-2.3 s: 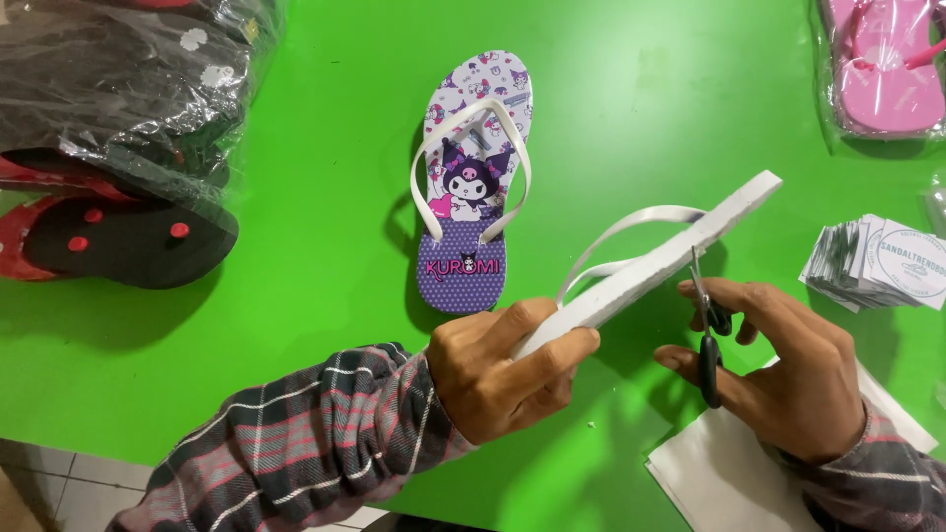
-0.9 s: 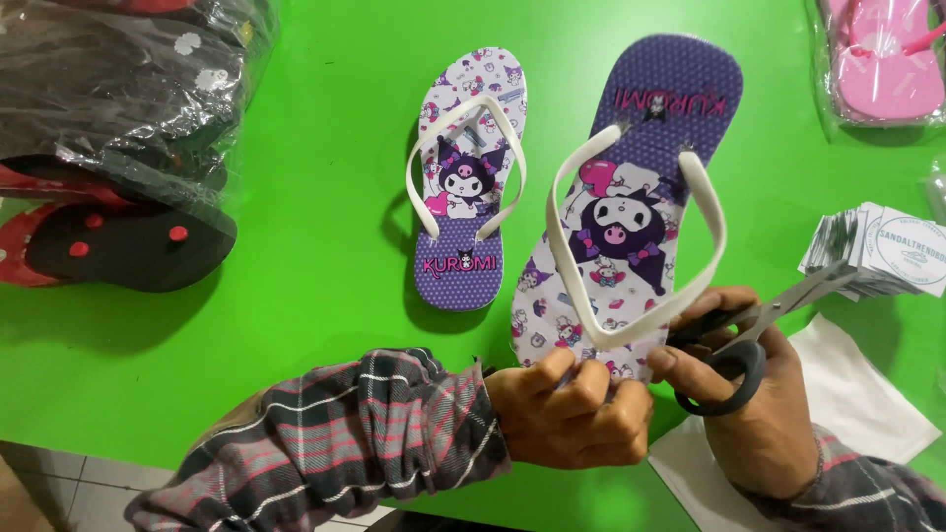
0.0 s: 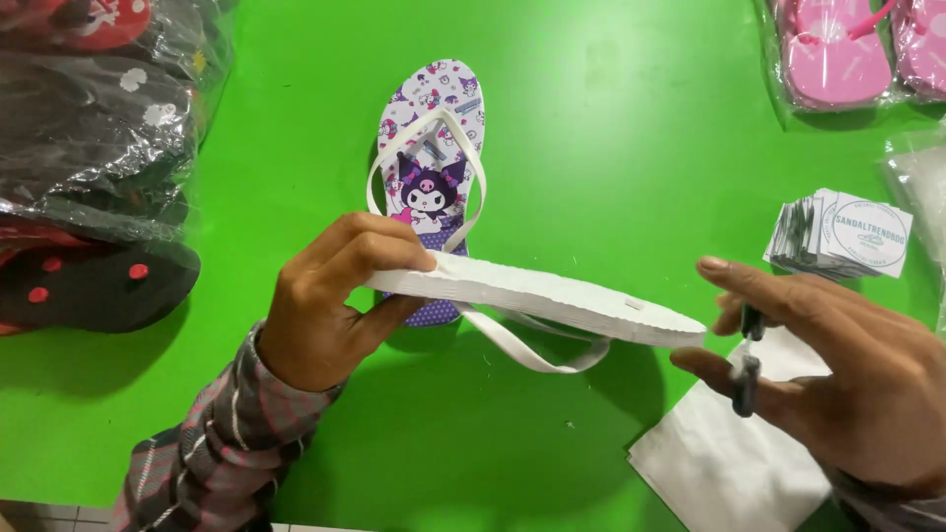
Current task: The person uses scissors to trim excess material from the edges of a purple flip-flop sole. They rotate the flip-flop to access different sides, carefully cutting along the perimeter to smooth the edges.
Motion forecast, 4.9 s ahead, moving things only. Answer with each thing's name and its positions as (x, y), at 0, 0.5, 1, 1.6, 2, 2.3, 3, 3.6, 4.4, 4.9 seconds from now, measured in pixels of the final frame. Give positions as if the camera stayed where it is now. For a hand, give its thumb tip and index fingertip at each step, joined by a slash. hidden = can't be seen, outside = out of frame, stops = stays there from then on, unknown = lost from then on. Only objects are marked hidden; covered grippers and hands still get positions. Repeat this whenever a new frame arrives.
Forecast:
purple and white Kuromi flip-flop: (529, 296) (498, 299) stops
black-handled scissors: (748, 359) (721, 354) (706, 372) (697, 370) (694, 369) (693, 369) (687, 370) (682, 371) (677, 371) (671, 370)
left hand: (437, 292)/(424, 262) (402, 295)/(392, 281) (410, 295)/(392, 275) (405, 293)/(392, 275) (402, 293)/(391, 274) (401, 296)/(392, 274) stops
right hand: (687, 374)/(717, 268) (698, 389)/(736, 305) (713, 380)/(709, 323) (708, 365)/(699, 318) (703, 367)/(698, 322) (713, 362)/(702, 327) (699, 370)/(697, 330) (688, 383)/(689, 328) (669, 384)/(689, 339) (655, 387)/(684, 339)

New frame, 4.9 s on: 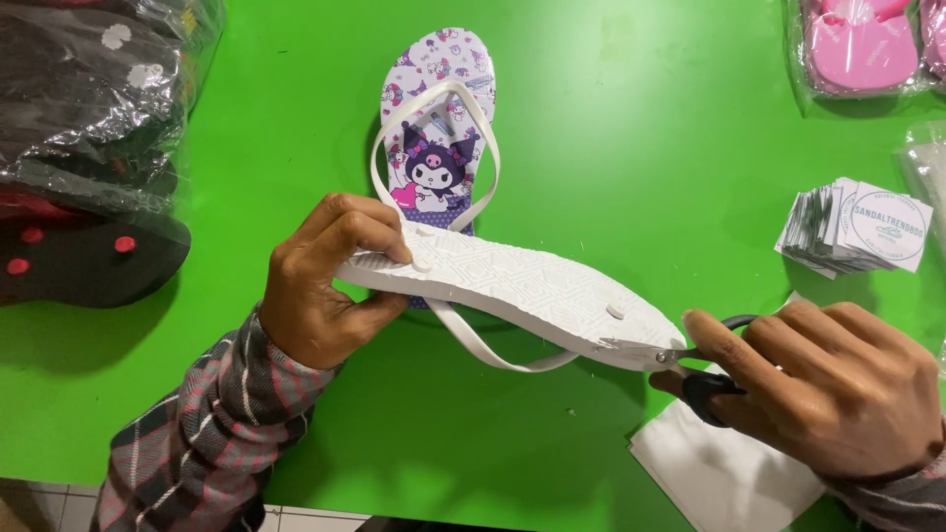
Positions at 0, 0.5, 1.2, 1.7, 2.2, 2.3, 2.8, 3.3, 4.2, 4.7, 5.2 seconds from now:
black-handled scissors: (681, 361) (678, 360) (677, 357) (676, 360) (673, 359) (675, 357) (735, 351) (704, 350) (698, 345) (701, 342) (704, 338)
left hand: (400, 279)/(399, 256) (402, 281)/(402, 259) (405, 283)/(405, 260) (411, 285)/(405, 264) (412, 290)/(413, 264) (413, 288)/(416, 265) (412, 288)/(410, 262) stops
right hand: (664, 377)/(697, 329) (663, 382)/(696, 324) (663, 381)/(693, 322) (666, 375)/(698, 326) (680, 373)/(696, 325) (682, 370)/(696, 323) (715, 403)/(753, 296) (683, 375)/(736, 308) (694, 374)/(729, 305) (715, 365)/(740, 306) (722, 356)/(743, 304)

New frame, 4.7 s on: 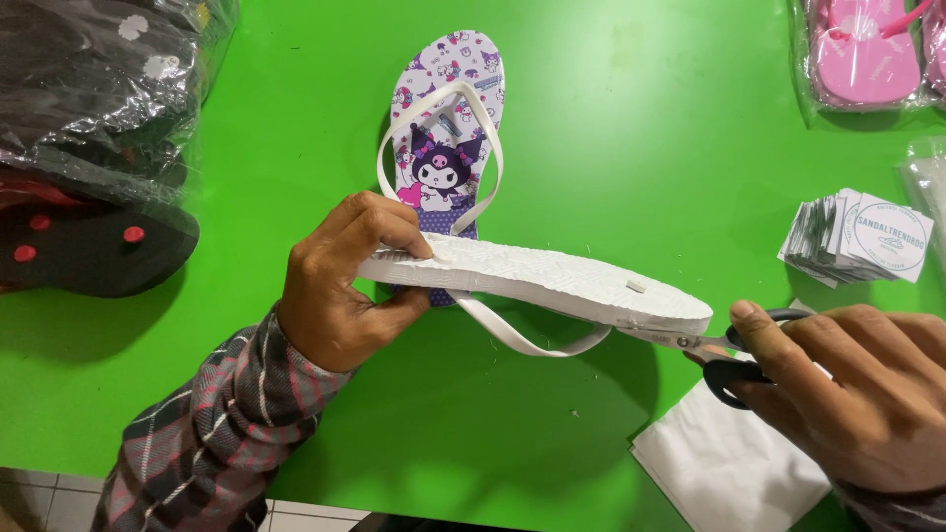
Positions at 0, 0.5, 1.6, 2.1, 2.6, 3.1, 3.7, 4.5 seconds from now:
black-handled scissors: (705, 346) (708, 342) (711, 342) (703, 347) (695, 348) (691, 351) (688, 350) (724, 326)
right hand: (718, 368)/(744, 311) (726, 360)/(747, 309) (692, 374)/(726, 298) (696, 379)/(727, 315) (693, 385)/(717, 313) (700, 388)/(712, 314) (706, 386)/(711, 311) (700, 364)/(741, 288)

